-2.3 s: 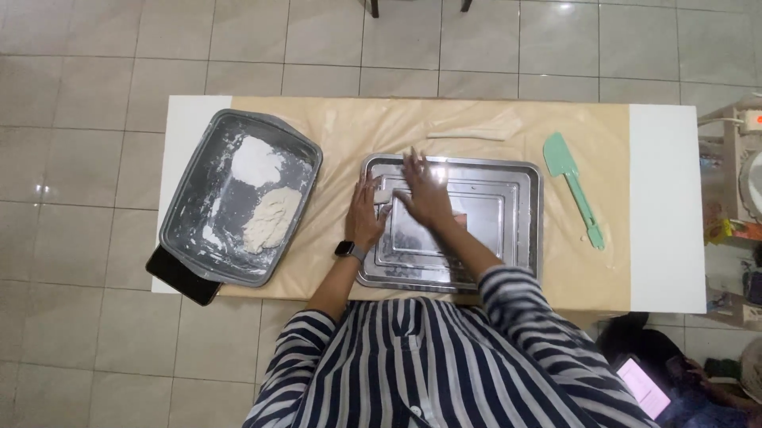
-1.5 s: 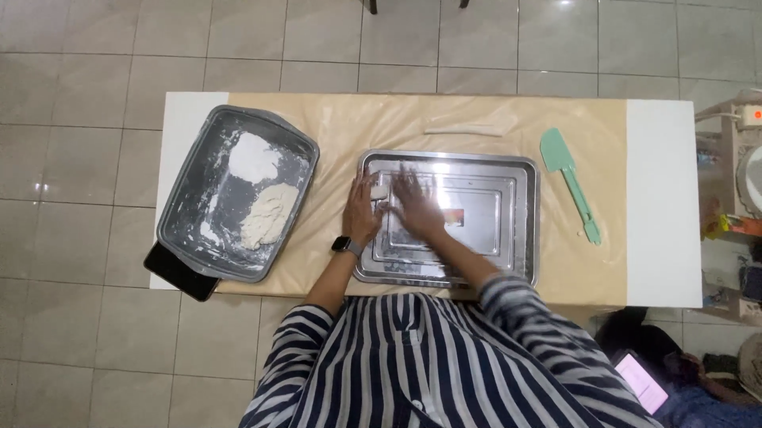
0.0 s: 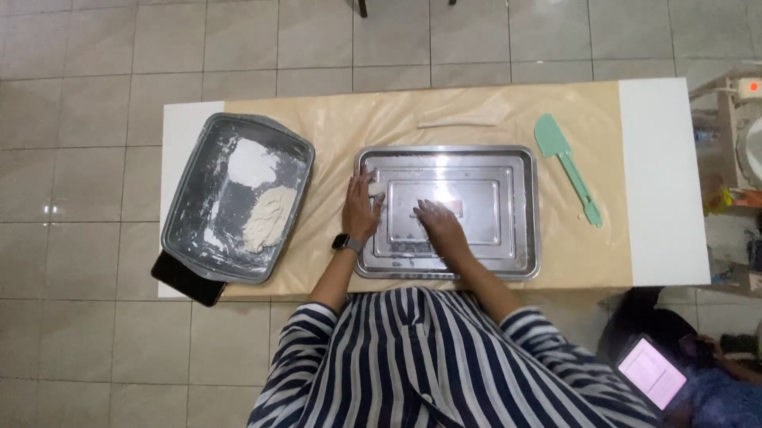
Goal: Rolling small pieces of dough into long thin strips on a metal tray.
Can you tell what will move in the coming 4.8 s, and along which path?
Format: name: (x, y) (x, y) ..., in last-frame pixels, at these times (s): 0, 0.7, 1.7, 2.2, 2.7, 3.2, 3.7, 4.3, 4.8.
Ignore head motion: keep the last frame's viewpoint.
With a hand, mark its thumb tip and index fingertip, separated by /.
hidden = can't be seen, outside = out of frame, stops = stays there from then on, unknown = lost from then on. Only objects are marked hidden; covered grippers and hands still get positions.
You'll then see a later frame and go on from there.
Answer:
long thin dough strip: (417, 215) (428, 197) hidden hidden (451, 249) (446, 252) (446, 253) (433, 223) (422, 198)
right hand: (420, 223)/(414, 210) (428, 156)/(429, 133) (427, 236)/(436, 204) (434, 226)/(446, 195) (437, 226)/(447, 195) (437, 221)/(450, 189) (438, 239)/(440, 207) (474, 262)/(470, 254) (424, 204)/(426, 186)

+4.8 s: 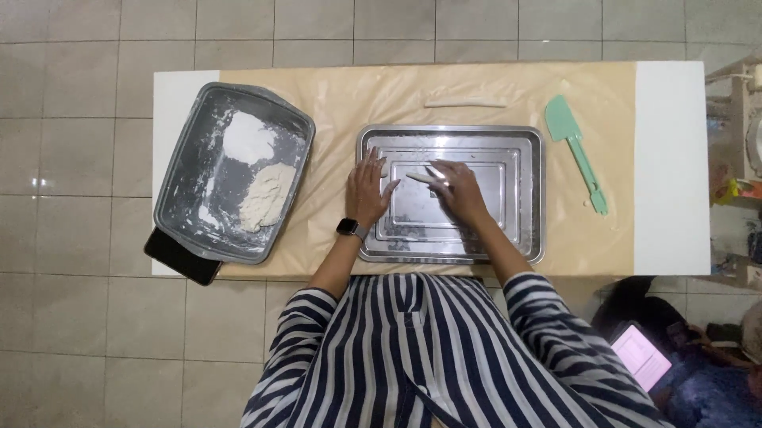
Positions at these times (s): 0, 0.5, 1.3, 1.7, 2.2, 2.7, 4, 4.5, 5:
long thin dough strip: (425, 178) (448, 183) hidden hidden hidden (426, 203) hidden hidden (425, 213)
left hand: (400, 180)/(385, 158) (396, 176)/(383, 157) (390, 174)/(373, 153) (391, 175)/(373, 154) (391, 173)/(374, 153) (399, 174)/(384, 152) (421, 238)/(410, 179) (421, 241)/(407, 181) (424, 223)/(428, 202)
right hand: (428, 185)/(430, 165) (459, 188)/(460, 177) (404, 157)/(420, 117) (402, 185)/(412, 149) (398, 191)/(404, 159) (426, 186)/(435, 160) (417, 194)/(427, 163) (418, 194)/(426, 161) (439, 223)/(430, 202)

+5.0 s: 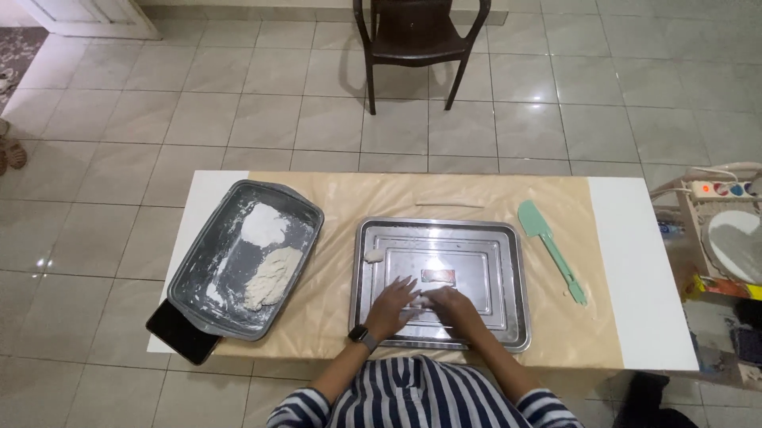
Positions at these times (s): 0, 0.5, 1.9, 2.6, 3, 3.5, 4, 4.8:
long thin dough strip: (419, 302) (427, 275) hidden hidden hidden hidden (430, 297) (456, 276)
left hand: (418, 310)/(422, 291) (414, 282)/(415, 270) (386, 282)/(382, 256) (384, 280)/(379, 252) (388, 282)/(381, 255) (415, 301)/(419, 281) (420, 302)/(421, 287) (439, 280)/(441, 271)
right hand: (433, 312)/(424, 292) (446, 281)/(441, 272) (381, 249)/(391, 223) (388, 292)/(393, 263) (389, 264)/(398, 238) (420, 294)/(420, 269) (443, 304)/(436, 293) (477, 281)/(474, 274)

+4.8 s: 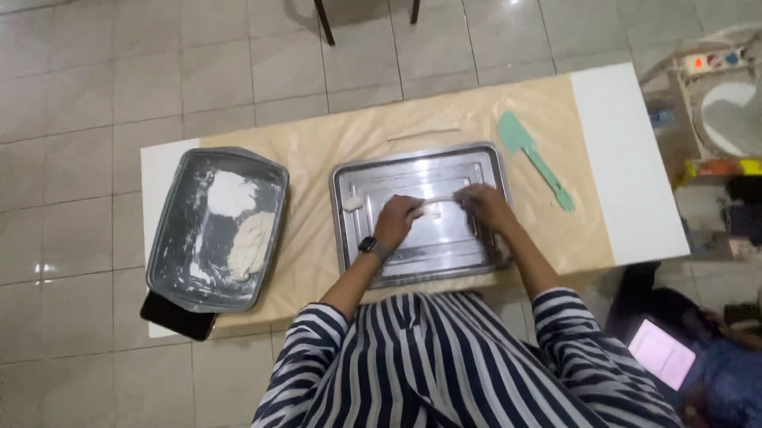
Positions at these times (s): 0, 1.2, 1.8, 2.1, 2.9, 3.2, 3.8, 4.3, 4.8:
long thin dough strip: (438, 201) (427, 211) hidden hidden (429, 210) (430, 207) (435, 193) (458, 211) (437, 208)
left hand: (420, 209)/(421, 199) (353, 208)/(349, 191) stops
right hand: (460, 202)/(457, 196) (420, 213)/(428, 182) (414, 188)/(421, 159) (416, 184)/(424, 160) (427, 189)/(436, 160) (427, 169)/(435, 137) (432, 160)/(440, 128) (489, 147)/(513, 119) (433, 205)/(435, 177)

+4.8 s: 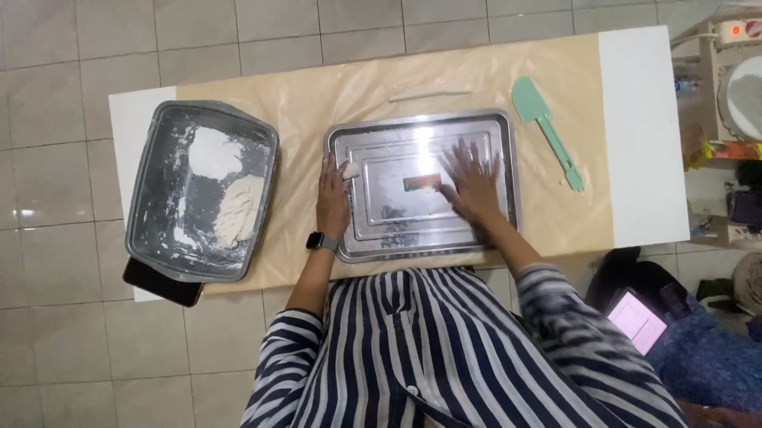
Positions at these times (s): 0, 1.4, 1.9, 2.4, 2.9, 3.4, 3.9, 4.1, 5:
long thin dough strip: (438, 188) hidden hidden (435, 204) (421, 197) (413, 203) (422, 193) (427, 188) (412, 195)
left hand: (344, 183)/(346, 164) (343, 184)/(344, 164) (345, 182)/(341, 158) (344, 182)/(341, 159) (338, 180)/(326, 157) (324, 182)/(314, 158) (325, 192)/(311, 161) (324, 188)/(314, 161) (318, 192)/(314, 162)
right hand: (434, 186)/(438, 154) (403, 202)/(408, 173) (383, 206)/(388, 173) (367, 213)/(371, 178) (350, 200)/(359, 166) (340, 211)/(345, 171) (389, 184)/(408, 165) (362, 184)/(369, 151) (349, 204)/(353, 168)

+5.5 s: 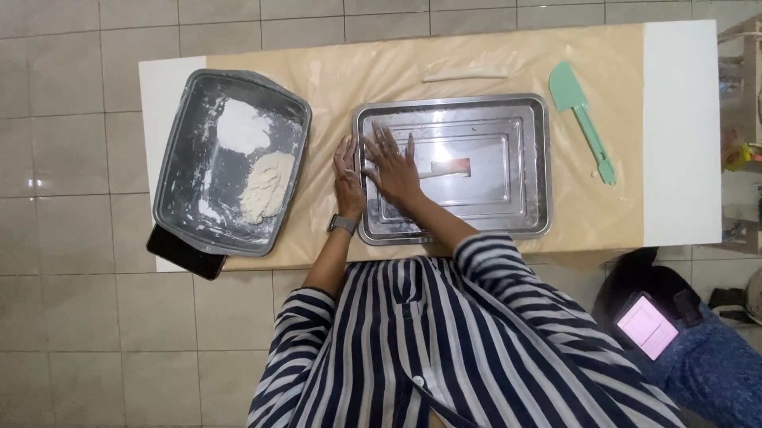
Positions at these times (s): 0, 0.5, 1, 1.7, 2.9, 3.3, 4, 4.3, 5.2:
long thin dough strip: (426, 175) (418, 175) (431, 178) (460, 98) (461, 76) stops
small dough lump: (376, 150) (376, 150) (376, 150) (376, 150) (376, 150) (369, 152) (399, 157) (409, 160) hidden
left hand: (343, 171)/(344, 140) (387, 167)/(377, 146) (404, 188)/(410, 168) (440, 100)/(437, 92) (349, 153)/(348, 144) (360, 165)/(354, 150) (393, 154)/(390, 144) (401, 158)/(395, 150) (372, 145)/(376, 134)
right hand: (361, 172)/(363, 139) (430, 170)/(432, 146) (442, 181)/(438, 170) (490, 93)/(489, 84) (376, 155)/(372, 131) (370, 160)/(368, 145) (403, 162)/(399, 149) (419, 158)/(418, 149) (404, 164)/(390, 143)

